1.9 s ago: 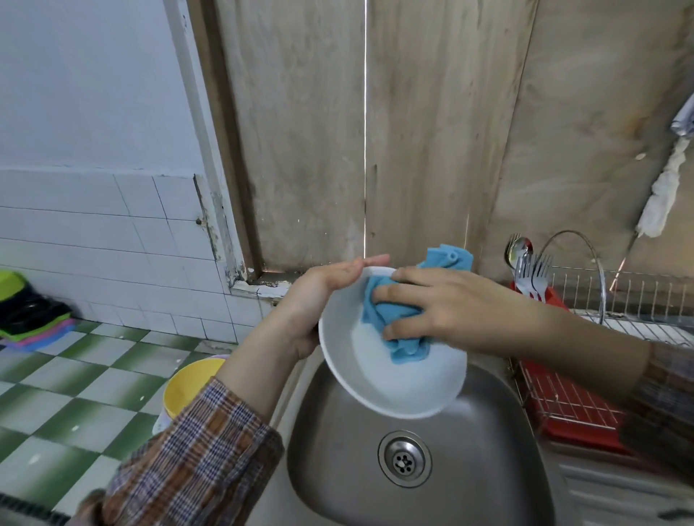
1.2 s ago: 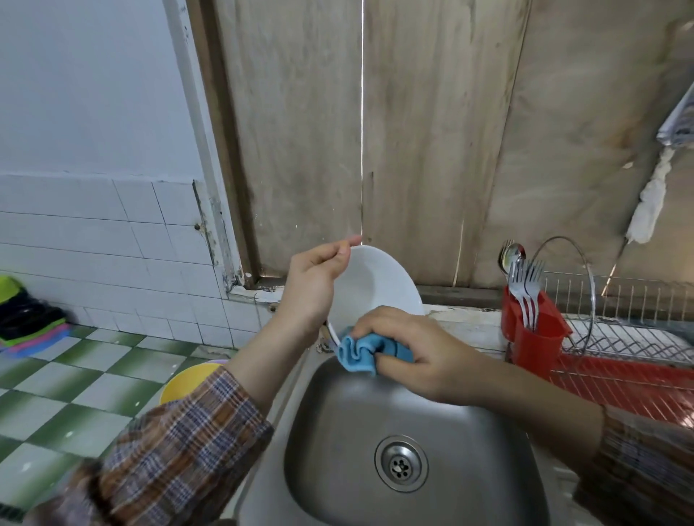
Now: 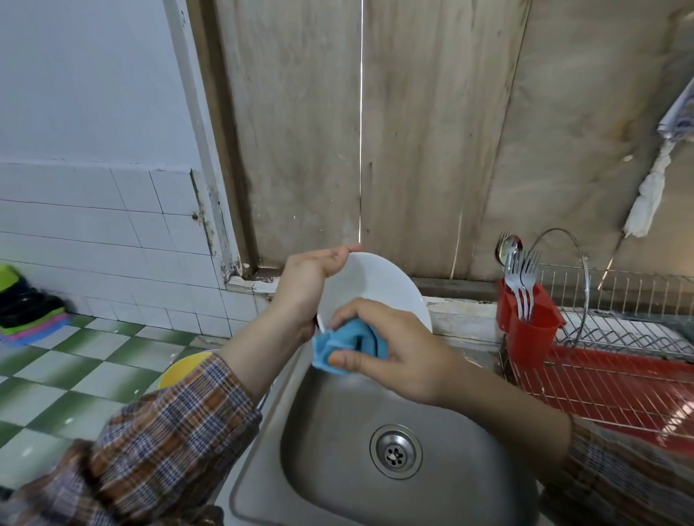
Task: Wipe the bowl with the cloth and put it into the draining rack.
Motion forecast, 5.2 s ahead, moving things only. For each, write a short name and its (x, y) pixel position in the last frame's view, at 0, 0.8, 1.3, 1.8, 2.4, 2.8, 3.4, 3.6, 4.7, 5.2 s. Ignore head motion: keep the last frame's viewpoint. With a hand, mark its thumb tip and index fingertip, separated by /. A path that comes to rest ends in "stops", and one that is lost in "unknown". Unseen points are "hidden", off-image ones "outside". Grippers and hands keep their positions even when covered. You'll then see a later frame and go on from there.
white bowl with blue stripes: (373, 307) (393, 322) (393, 316) (378, 355) (363, 368) (375, 380) (391, 354) (413, 354) (396, 330) (397, 326)
blue cloth: (349, 345) (374, 333) (371, 322) (391, 303) (391, 392) (434, 335) (400, 338) (430, 310) (411, 359) (452, 364)
left hand: (348, 252)/(364, 248) (354, 274)/(367, 258) (356, 272)/(369, 253) (357, 287)/(376, 277) (340, 319)/(346, 304) (336, 356)/(343, 326) (382, 326)/(386, 296) (393, 316)/(398, 288) (347, 304)/(358, 294) (341, 302)/(370, 287)
right hand: (326, 354)/(331, 333) (346, 309)/(361, 293) (354, 283)/(364, 281) (392, 307)/(383, 323) (383, 421)/(362, 388) (414, 379)/(396, 342) (383, 340)/(385, 320) (422, 287)/(419, 292) (405, 380)/(410, 347) (458, 339)/(464, 308)

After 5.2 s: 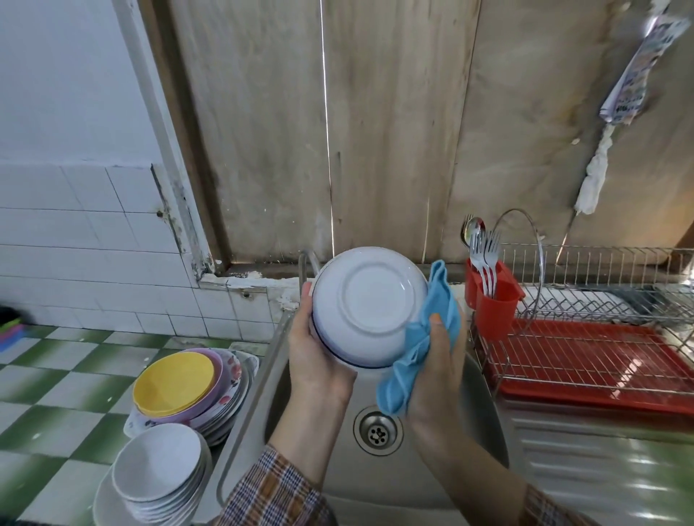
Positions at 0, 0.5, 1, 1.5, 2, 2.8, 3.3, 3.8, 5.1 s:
white bowl with blue stripes: (370, 307) (371, 329) (378, 324) (373, 315) (344, 305) (352, 294) (376, 342) (374, 337) (372, 347)
blue cloth: (423, 338) (386, 311) (399, 309) (408, 295) (387, 315) (394, 299) (382, 295) (414, 318) (412, 329)
left hand: (315, 288)/(342, 272) (346, 292)/(348, 272) (350, 292)/(353, 272) (353, 288)/(355, 266) (303, 275)/(306, 257) (319, 287)/(345, 276) (357, 287)/(360, 271) (389, 290)/(391, 270) (369, 282)/(363, 298)
right hand: (426, 315)/(432, 286) (382, 286)/(377, 270) (394, 281)/(383, 274) (399, 264)/(388, 272) (394, 305)/(394, 260) (392, 295)/(415, 255) (368, 272)/(365, 281) (397, 271)/(406, 300) (396, 277)/(419, 319)

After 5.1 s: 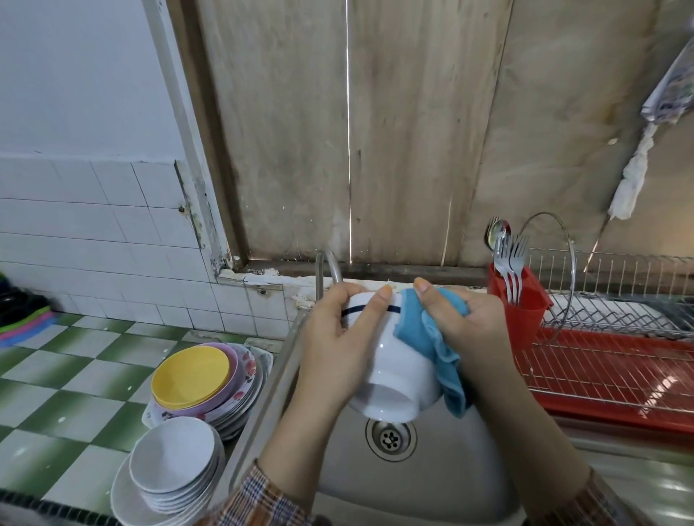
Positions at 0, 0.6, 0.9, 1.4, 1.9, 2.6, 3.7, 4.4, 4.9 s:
white bowl with blue stripes: (391, 356) (370, 328) (391, 336) (370, 344) (326, 324) (384, 322) outside outside outside
blue cloth: (434, 338) (417, 322) (375, 303) (380, 328) (411, 337) (404, 386) outside outside outside
left hand: (391, 288)/(383, 304) (347, 297)/(342, 267) (357, 290)/(368, 265) (333, 293)/(354, 283) (287, 290)/(299, 277) (338, 267)/(372, 294) outside outside outside
right hand: (419, 283)/(442, 328) (426, 264)/(423, 305) (362, 296)/(360, 284) (384, 335)/(374, 354) (405, 313)/(394, 327) (389, 359)/(409, 281) outside outside outside

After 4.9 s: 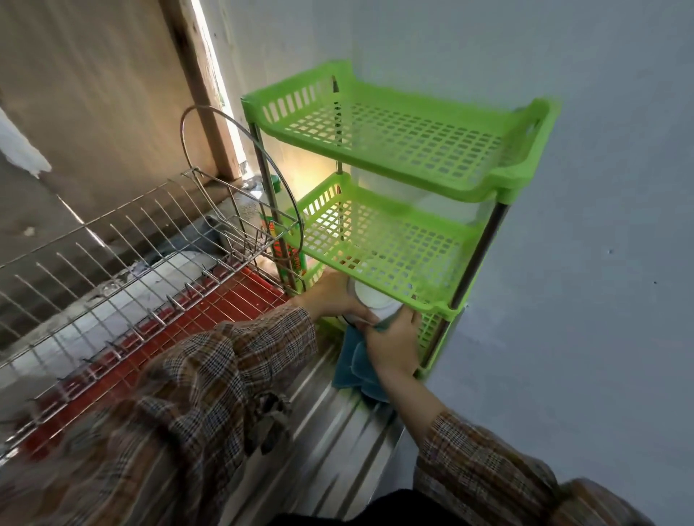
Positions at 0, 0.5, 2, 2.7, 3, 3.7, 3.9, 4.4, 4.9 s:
white bowl with blue stripes: (376, 295) (373, 311) hidden hidden hidden hidden hidden hidden hidden
blue cloth: (359, 367) (355, 385) hidden outside hidden hidden hidden hidden hidden
left hand: (376, 325)/(366, 283) (344, 326)/(326, 293) unknown
right hand: (364, 317)/(394, 309) (349, 343)/(367, 327) unknown

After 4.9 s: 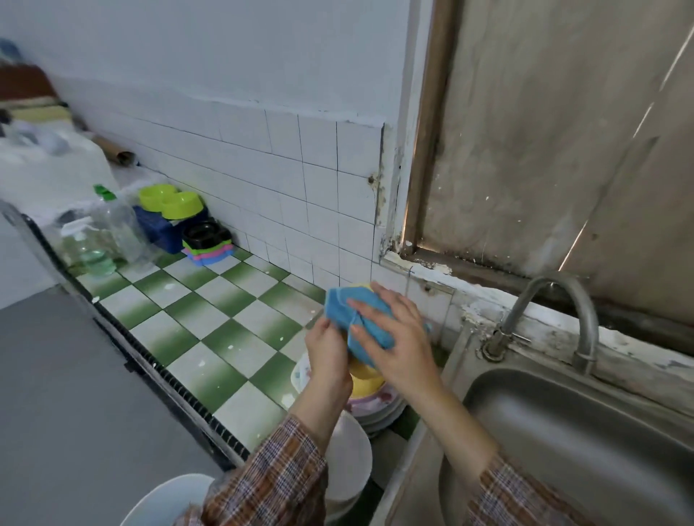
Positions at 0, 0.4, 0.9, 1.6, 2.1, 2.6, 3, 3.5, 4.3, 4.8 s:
blue cloth: (358, 320) (394, 323) (484, 353) (601, 367) (561, 348) (552, 346) (616, 352) (603, 336) (600, 368) (626, 327)
yellow plastic bowl: (356, 320) (389, 347) (443, 325) (533, 303) (537, 341) (543, 340) (588, 356) (591, 330) (538, 282) (582, 334)
left hand: (340, 319)/(348, 304) (368, 307)/(380, 290) (391, 305)/(402, 283) (460, 288)/(471, 270) (509, 286)/(545, 273) (503, 287)/(534, 280) (552, 301)/(587, 280) (536, 284)/(569, 263) (444, 263)/(460, 244) (527, 272)/(569, 267)
right hand: (356, 317)/(349, 296) (392, 298)/(388, 283) (484, 344)/(481, 342) (636, 333)/(627, 312) (569, 318)/(584, 267) (539, 331)/(559, 283) (601, 321)/(611, 279) (619, 311)/(624, 271) (559, 366)/(627, 327) (595, 281)/(580, 273)

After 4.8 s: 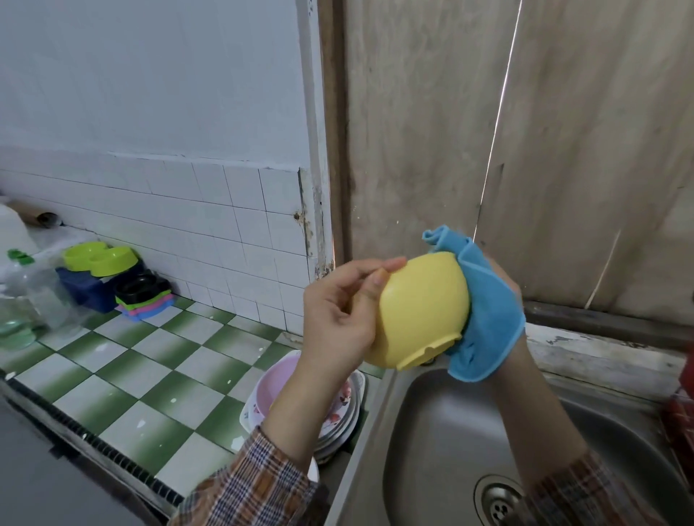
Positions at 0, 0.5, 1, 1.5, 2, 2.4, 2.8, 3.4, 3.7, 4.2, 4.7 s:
blue cloth: (481, 307) (450, 313) (397, 343) (358, 344) (356, 318) (348, 296) (353, 313) (356, 325) (336, 306) (362, 392) (369, 327)
yellow plastic bowl: (415, 310) (391, 334) (369, 309) (375, 311) (342, 306) (377, 321) (353, 315) (371, 334) (376, 343) (361, 349) (396, 372)
left hand: (380, 272)/(401, 263) (346, 270)/(361, 273) (335, 278)/(349, 256) (315, 258)/(338, 242) (291, 246)/(320, 239) (315, 276)/(335, 258) (298, 268)/(323, 254) (323, 284)/(346, 270) (312, 296)/(335, 281) (307, 291)/(327, 274) (339, 303)/(364, 290)
right hand: (458, 275)/(444, 271) (427, 273)/(427, 276) (387, 287)/(389, 311) (350, 361)/(326, 324) (381, 319)/(340, 313) (330, 289)/(346, 263) (377, 314)/(337, 296) (340, 327)/(340, 290) (330, 318)/(329, 281) (363, 408)/(332, 393) (357, 330)/(369, 300)

